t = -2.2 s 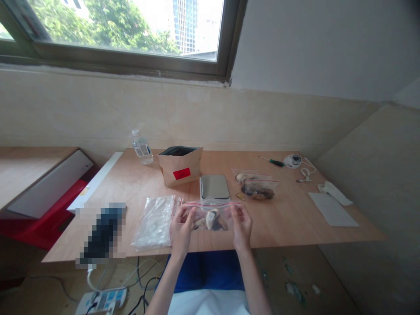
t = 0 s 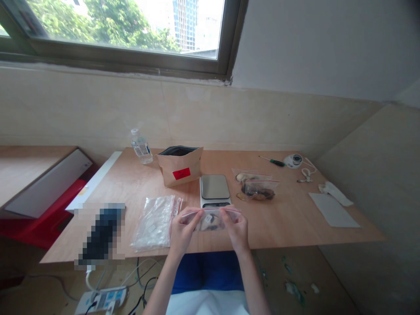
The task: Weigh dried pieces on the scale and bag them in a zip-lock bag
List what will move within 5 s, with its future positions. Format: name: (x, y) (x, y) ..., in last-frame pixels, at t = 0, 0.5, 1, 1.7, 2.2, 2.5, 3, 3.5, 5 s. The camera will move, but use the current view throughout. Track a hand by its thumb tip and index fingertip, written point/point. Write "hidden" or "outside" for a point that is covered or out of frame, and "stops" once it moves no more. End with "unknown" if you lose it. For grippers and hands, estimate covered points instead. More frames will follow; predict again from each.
clear zip-lock bag of dried pieces: (211, 220) (209, 220) (211, 221) (211, 222) (211, 222) (212, 222) (210, 221) (218, 224) (270, 199)
left hand: (201, 212)/(203, 213) (199, 210)/(202, 211) (202, 211)/(204, 212) (207, 213)/(210, 213) (209, 214)/(211, 213) (210, 213)/(210, 213) (207, 210)/(209, 211) (197, 204)/(209, 214) (167, 144)/(164, 141)
right hand: (221, 210)/(219, 212) (220, 213)/(218, 208) (221, 211)/(220, 210) (218, 211)/(216, 215) (215, 213)/(213, 215) (213, 211)/(214, 216) (217, 210)/(212, 210) (240, 208)/(229, 213) (241, 200)/(235, 194)

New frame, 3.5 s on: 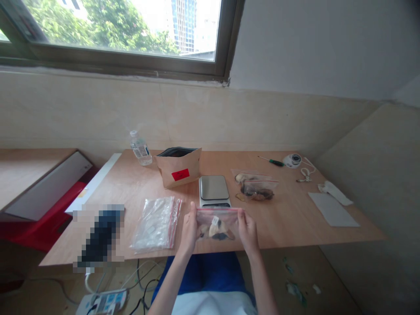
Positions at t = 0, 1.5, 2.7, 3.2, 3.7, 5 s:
clear zip-lock bag of dried pieces: (217, 225) (268, 199) stops
brown paper pouch with red label: (179, 168) (179, 168) (190, 187) (189, 189) (189, 188) (181, 183)
left hand: (196, 205)/(208, 215) (165, 145)/(162, 143) (187, 196)/(189, 189) (191, 200)/(192, 192) (186, 197)/(187, 189) (168, 184)/(168, 179)
right hand: (239, 209)/(227, 213) (240, 201)/(233, 195) (190, 194)/(185, 191) unknown

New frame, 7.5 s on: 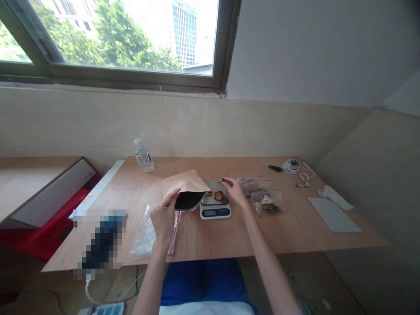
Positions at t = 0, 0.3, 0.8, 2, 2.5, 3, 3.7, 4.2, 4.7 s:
dark dried strip: (227, 182) (221, 185) stops
small brown dried piece: hidden hidden hidden hidden hidden hidden (194, 196) (212, 191) (218, 191)
right hand: (223, 182)/(221, 178) (220, 186)/(217, 182) (225, 185)/(222, 181) (207, 196)/(197, 202) (155, 191)/(156, 186) (176, 196)/(166, 191) (200, 200)/(196, 197) (211, 197)/(210, 195) (222, 192)/(219, 190)

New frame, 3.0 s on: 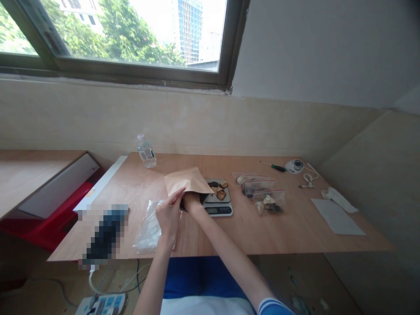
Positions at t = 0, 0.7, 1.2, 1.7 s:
small brown dried piece: hidden (197, 194) (214, 189) (220, 189)
right hand: (178, 193)/(169, 187) (202, 197)/(198, 194) (213, 195)/(212, 193) (224, 191)/(221, 188)

